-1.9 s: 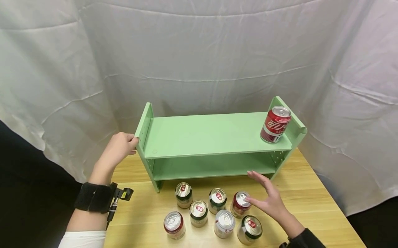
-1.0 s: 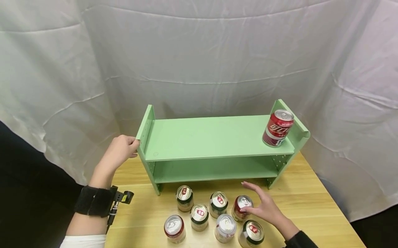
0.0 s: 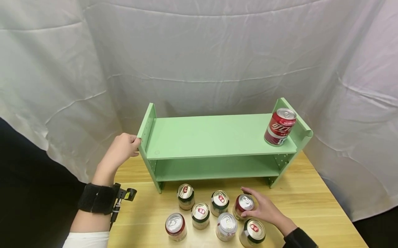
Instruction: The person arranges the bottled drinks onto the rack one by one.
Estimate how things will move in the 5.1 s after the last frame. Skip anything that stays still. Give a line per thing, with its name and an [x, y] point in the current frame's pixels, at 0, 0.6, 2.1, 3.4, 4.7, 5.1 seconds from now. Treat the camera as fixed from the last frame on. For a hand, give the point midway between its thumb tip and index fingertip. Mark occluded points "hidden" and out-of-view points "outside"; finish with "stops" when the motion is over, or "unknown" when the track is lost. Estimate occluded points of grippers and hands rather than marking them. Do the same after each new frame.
red cola can with yellow-green pattern: [244, 206] [243, 205] [245, 201] [249, 191] [262, 171] [262, 159]
right hand: [243, 201] [243, 202] [244, 200] [248, 191] [262, 170] [261, 157]

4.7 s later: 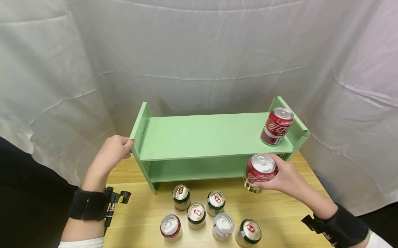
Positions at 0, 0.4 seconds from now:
red cola can with yellow-green pattern: [259, 172] [258, 160]
right hand: [259, 171] [258, 158]

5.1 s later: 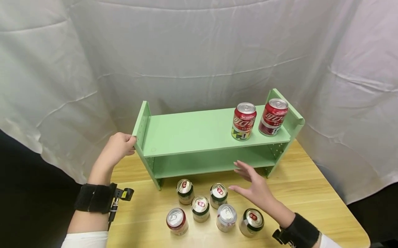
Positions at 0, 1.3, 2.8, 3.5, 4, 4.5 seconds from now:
white Coca-Cola can: [226, 218] [226, 217] [224, 216] [223, 219] [220, 222] [219, 214]
right hand: [236, 175] [224, 207] [224, 212] [222, 216] [219, 220] [218, 213]

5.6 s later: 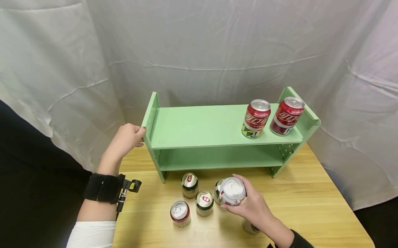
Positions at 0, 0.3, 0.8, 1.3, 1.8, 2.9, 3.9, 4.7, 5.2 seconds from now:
white Coca-Cola can: [232, 192] [232, 188] [231, 183] [233, 161] [232, 153] [223, 127] [220, 122] stops
right hand: [230, 191] [230, 187] [229, 182] [231, 161] [229, 150] [223, 123] [221, 115] [228, 121] [232, 130]

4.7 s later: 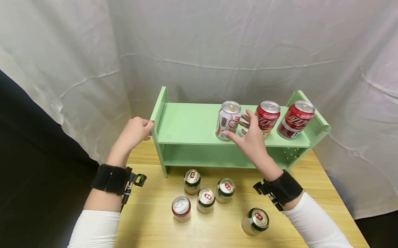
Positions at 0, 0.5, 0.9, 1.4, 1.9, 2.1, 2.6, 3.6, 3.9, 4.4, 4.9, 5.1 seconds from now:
right hand: [237, 121] [240, 130] [243, 134] [237, 148] [221, 164] [215, 167] [202, 176] [182, 195] [180, 198] [178, 200] [179, 203] [180, 204]

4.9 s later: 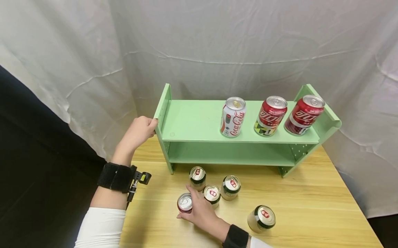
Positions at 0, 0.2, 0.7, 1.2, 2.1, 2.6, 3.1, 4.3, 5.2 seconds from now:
red cola can with white band: [186, 205] [186, 205] [186, 205] [186, 205] [188, 203] [189, 196] [189, 185] [189, 144] [189, 126]
right hand: [184, 200] [185, 201] [185, 203] [186, 203] [185, 201] [186, 194] [186, 182] [186, 138] [187, 119]

